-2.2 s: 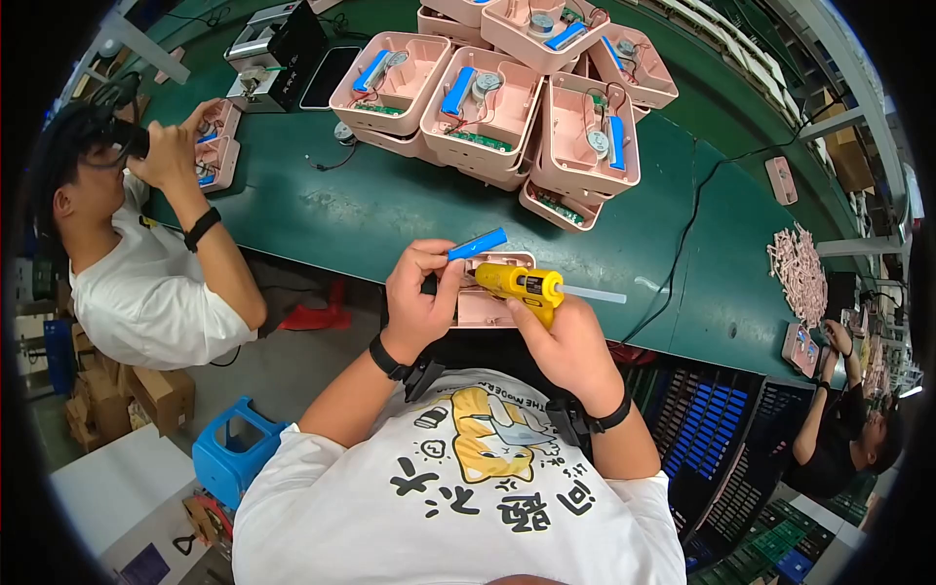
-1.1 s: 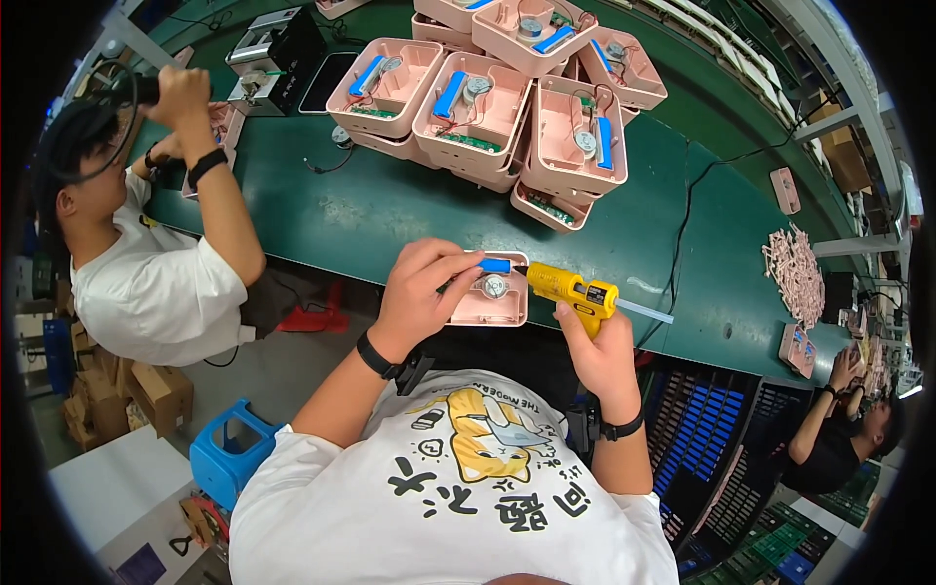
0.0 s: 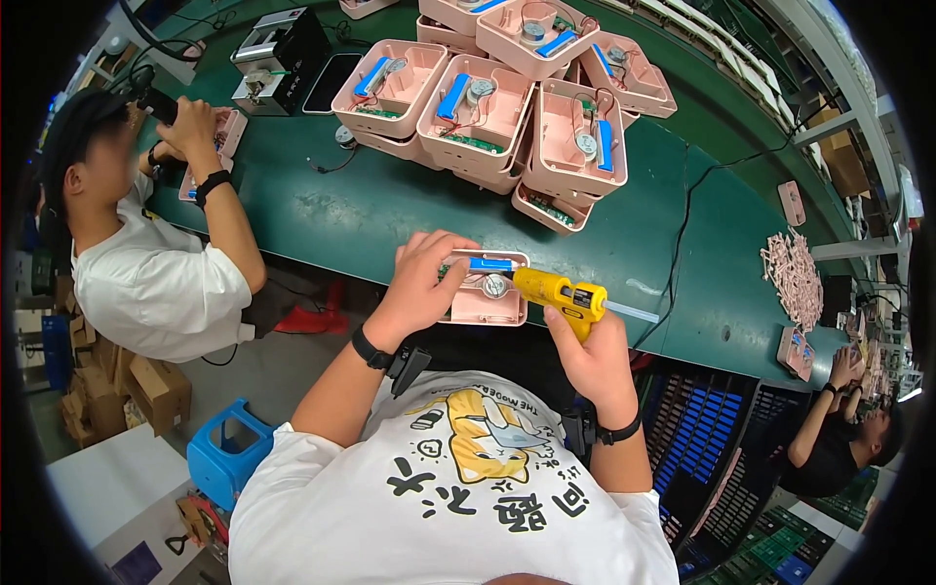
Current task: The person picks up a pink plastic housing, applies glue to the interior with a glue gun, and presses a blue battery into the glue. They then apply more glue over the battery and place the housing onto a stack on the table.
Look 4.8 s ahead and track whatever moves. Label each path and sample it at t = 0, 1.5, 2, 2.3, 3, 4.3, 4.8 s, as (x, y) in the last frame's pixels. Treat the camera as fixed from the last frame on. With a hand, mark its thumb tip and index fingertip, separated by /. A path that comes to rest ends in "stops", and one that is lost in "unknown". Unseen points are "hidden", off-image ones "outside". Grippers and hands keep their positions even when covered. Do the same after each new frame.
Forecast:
yellow glue gun: (563, 295) (682, 294) (723, 330) (739, 345) (731, 331) (636, 281) (634, 299)
pink plastic housing: (484, 288) (587, 336) (649, 289) (683, 285) (690, 125) (715, 70) (715, 70)
blue battery: (490, 265) (601, 285) (639, 245) (663, 252) (636, 108) hidden hidden
pink plastic housing: hidden (677, 109) (677, 109) (677, 109) (677, 109) (723, 135) (703, 140)
left hand: (461, 268)/(471, 248) (575, 284)/(587, 267) (627, 266)/(632, 242) (667, 274)/(661, 262) (645, 166)/(633, 138) (621, 327)/(603, 313) (617, 352)/(601, 333)
right hand: (550, 309)/(551, 295) (674, 304)/(677, 287) (728, 318)/(721, 304) (722, 341)/(722, 328) (719, 335)/(716, 325) (713, 152)/(719, 141) (700, 160)/(718, 141)

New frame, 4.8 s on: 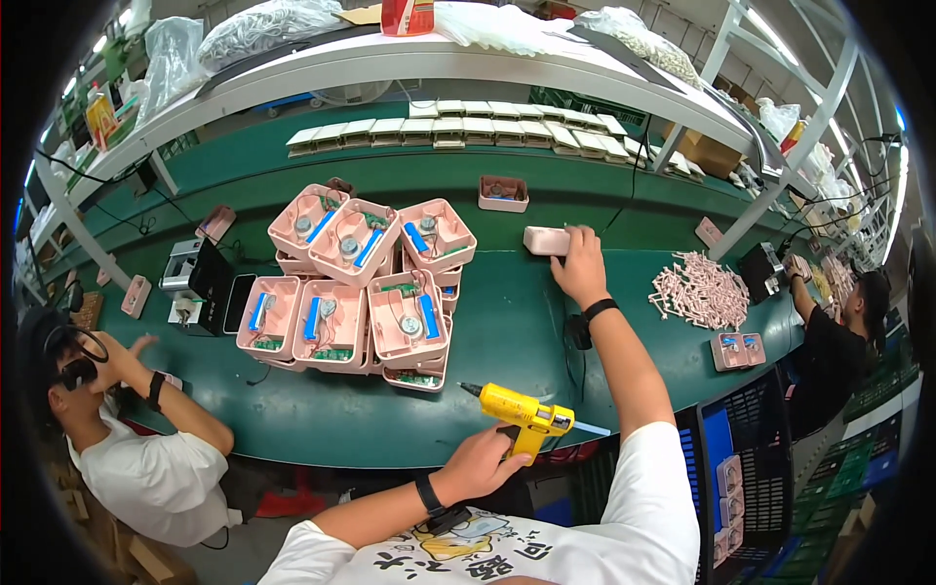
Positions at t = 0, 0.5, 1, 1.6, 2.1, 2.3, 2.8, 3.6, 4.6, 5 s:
yellow glue gun: (526, 414) (524, 421) (518, 434) (580, 420) (569, 417) (550, 406) (563, 410) (580, 414) (583, 422) (582, 422)
pink plastic housing: (548, 241) (541, 241) (561, 305) (519, 396) (512, 415) stops
blue battery: hidden hidden hidden (502, 365) (502, 365) (502, 365) (502, 365) (508, 354) (520, 393) (521, 393)
left hand: (528, 461)/(510, 451) (522, 462)/(506, 453) (517, 475)/(506, 463) (545, 459)/(534, 443) (496, 445)/(495, 393) (492, 446)/(491, 401) (493, 448)/(489, 410) (503, 363)/(493, 355) (509, 400)/(506, 389) (509, 404)/(507, 390)
right hand: (557, 257)/(565, 232) (537, 261)/(548, 234) (603, 296)/(564, 290) (563, 455)/(558, 427) (564, 432)/(558, 427) (545, 420)/(543, 414) (555, 426)/(554, 426) (572, 425)/(576, 428) (576, 433)/(574, 429) (576, 433)/(572, 431)

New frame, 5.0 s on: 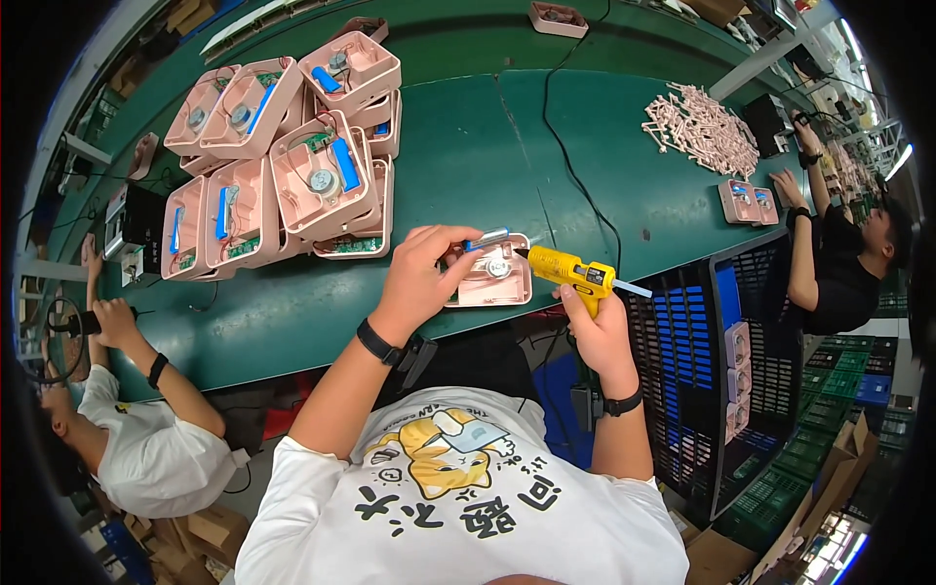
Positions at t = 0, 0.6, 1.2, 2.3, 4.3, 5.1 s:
yellow glue gun: (572, 272) (568, 270) (576, 268) (571, 270) (642, 220) (647, 212)
pink plastic housing: (490, 272) (490, 272) (490, 272) (485, 271) (579, 37) (579, 37)
blue battery: (487, 240) (489, 251) (491, 251) (568, 31) stops
pink plastic housing: (363, 29) (363, 29) (363, 29) (363, 29) (462, 14) (518, 232)
blue battery: hidden hidden hidden (416, 29) (469, 21) (523, 250)
left hand: (478, 256)/(473, 238) (482, 262)/(475, 244) (482, 257)/(480, 235) (467, 248)/(472, 239) (465, 50)/(453, 28) (494, 283)/(482, 281)
right hand: (566, 287)/(562, 283) (561, 284)/(562, 287) (569, 282)/(564, 282) (563, 285)/(564, 282) (636, 227)/(622, 222) (644, 219)/(630, 210)

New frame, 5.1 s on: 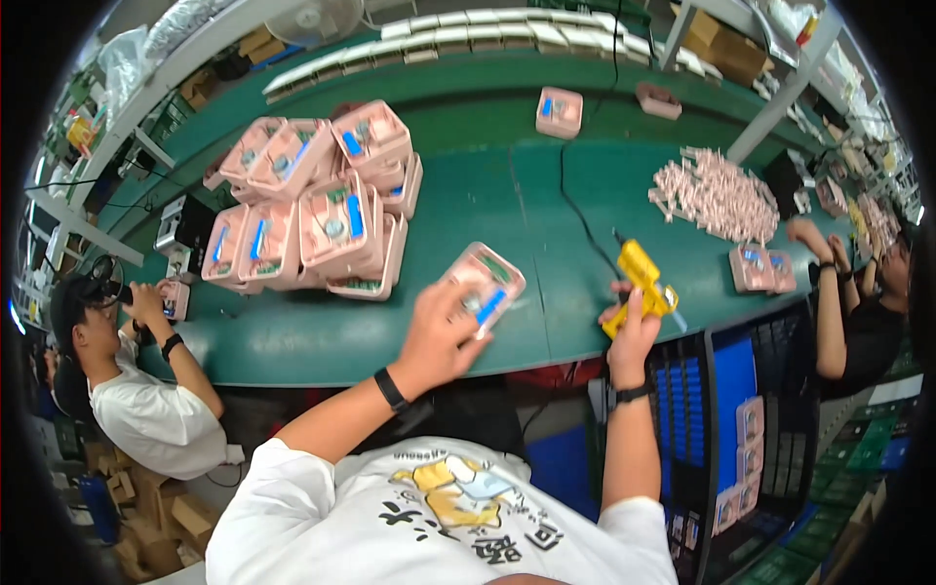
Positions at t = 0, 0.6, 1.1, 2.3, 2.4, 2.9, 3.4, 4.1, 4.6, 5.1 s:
yellow glue gun: (643, 281) (643, 286) (595, 319) (554, 339) (557, 337) (565, 340) (560, 337) (538, 339) (518, 328) (646, 294)
pink plastic housing: (481, 288) (460, 321) (460, 320) (460, 320) (460, 320) (460, 320) (463, 322) (451, 314) (444, 309) (472, 285)
blue battery: (490, 306) (463, 301) (466, 302) (456, 284) (461, 289) (469, 302) (480, 309) (465, 306) (465, 306) (511, 292)
left hand: (482, 340)/(471, 337) (453, 305)/(457, 293) (462, 322)/(460, 309) (466, 311)/(464, 289) (467, 312)/(464, 293) (474, 323)/(470, 305) (472, 315)/(473, 304) (453, 318)/(475, 302) (444, 322)/(475, 301) (468, 293)/(484, 271)
right hand: (638, 288)/(628, 279) (637, 293)/(623, 289) (594, 330)/(578, 325) (542, 353)/(544, 356) (545, 350)/(548, 354) (554, 353)/(554, 357) (547, 352)/(551, 355) (527, 354)/(530, 349) (503, 344)/(509, 339) (630, 304)/(623, 295)

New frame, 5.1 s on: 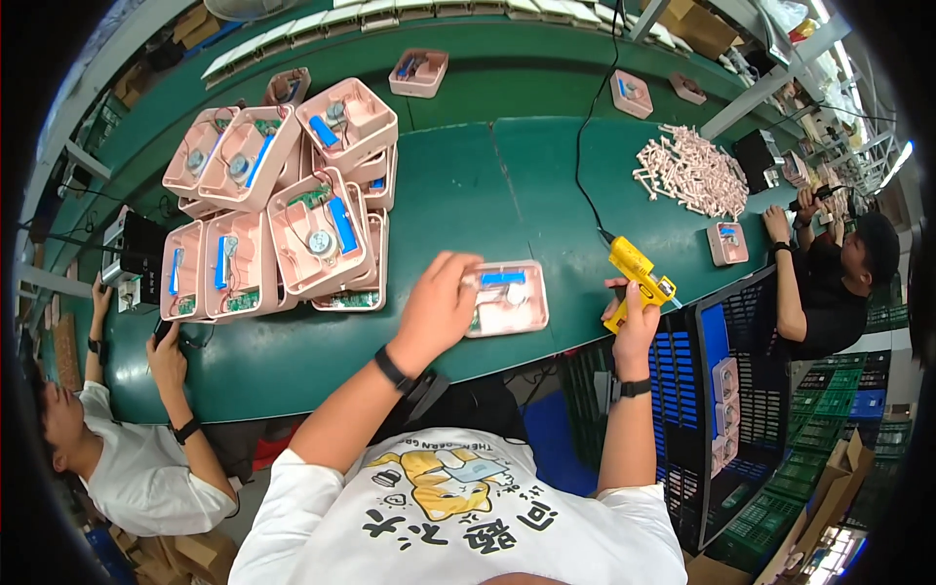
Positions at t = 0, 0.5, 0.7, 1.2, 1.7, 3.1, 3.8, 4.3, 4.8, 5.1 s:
yellow glue gun: (639, 273) (634, 266) (634, 273) (629, 270) (636, 263) (556, 341) (569, 345) (565, 339) (566, 350) (543, 344)
pink plastic housing: (503, 298) (590, 76) stops
blue battery: (503, 278) (536, 79) (536, 79) (536, 79) hidden hidden hidden hidden hidden hidden
pink plastic housing: (418, 72) (418, 72) (474, 49) (636, 163) (501, 346) (487, 344) stops
blue battery: (405, 67) (405, 67) (433, 82) (535, 147) (500, 321) (479, 303) (502, 328) (497, 323) (487, 321) (487, 321)
left hand: (463, 286)/(478, 260) (476, 118)/(462, 87) (465, 101)/(453, 68) (539, 190)/(526, 182) (473, 339)/(463, 329) (462, 318)/(451, 314) (476, 327)/(477, 317) (472, 318)/(475, 308) (473, 320)/(476, 310) (457, 327)/(478, 306)
right hand: (625, 284)/(615, 273) (627, 274)/(616, 268) (626, 279)/(616, 272) (621, 277)/(609, 271) (629, 272)/(622, 259) (547, 360)/(545, 350) (560, 360)/(557, 353) (556, 353)/(555, 343) (556, 366)/(555, 351) (537, 362)/(532, 348)

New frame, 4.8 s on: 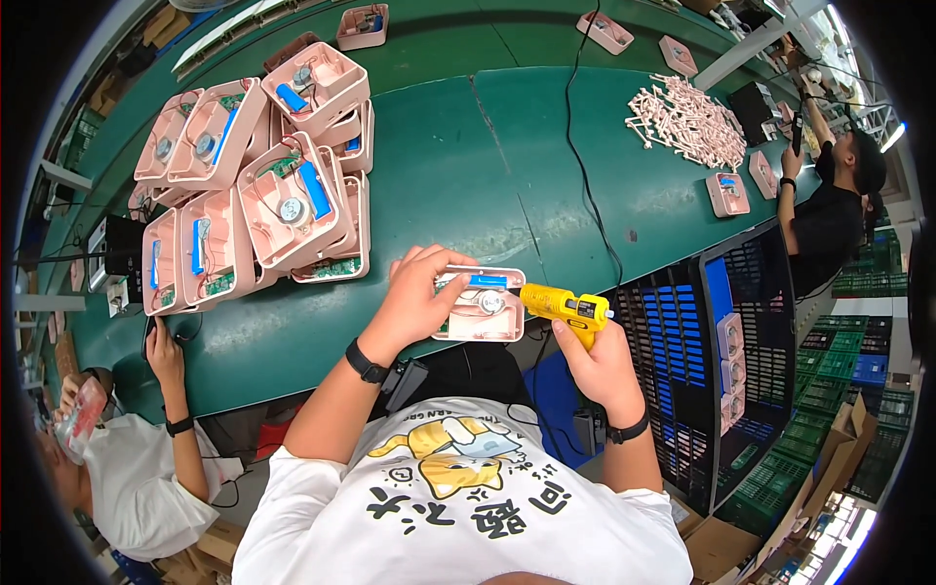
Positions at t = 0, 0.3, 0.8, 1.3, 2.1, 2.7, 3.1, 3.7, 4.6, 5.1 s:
yellow glue gun: (566, 309) (541, 303) (530, 301) (631, 239) (637, 225) (637, 229) (646, 221) (664, 207) (667, 212) (671, 217)
pink plastic housing: (480, 304) (480, 305) (477, 307) (490, 301) (572, 11) stops
blue battery: (488, 281) (488, 281) (488, 281) (488, 275) (530, 22) (530, 22) hidden hidden hidden hidden
pink plastic housing: (363, 25) (363, 25) (363, 25) (363, 25) (363, 25) outside outside (457, 412) (196, 272) (473, 339)
pink plastic housing: (291, 50) (291, 50) (291, 50) (291, 50) (335, 43) (373, 31) (469, 23) (297, 364) (170, 242) (170, 242)
left hand: (466, 282)/(469, 271) (450, 290)/(470, 267) (442, 296)/(472, 266) (448, 278)/(460, 259) (387, 41)/(364, 31) (411, 19)/(392, 24) (515, 32)/(506, 37) (373, 413)/(355, 414) (264, 284)/(224, 258) (443, 393)/(450, 381)
right hand: (556, 326)/(555, 310) (536, 322)/(530, 308) (520, 320)/(516, 307) (621, 247)/(607, 241) (627, 232)/(622, 220) (626, 235)/(621, 224) (631, 228)/(623, 220) (656, 208)/(640, 201) (658, 213)/(644, 208) (664, 218)/(648, 212)

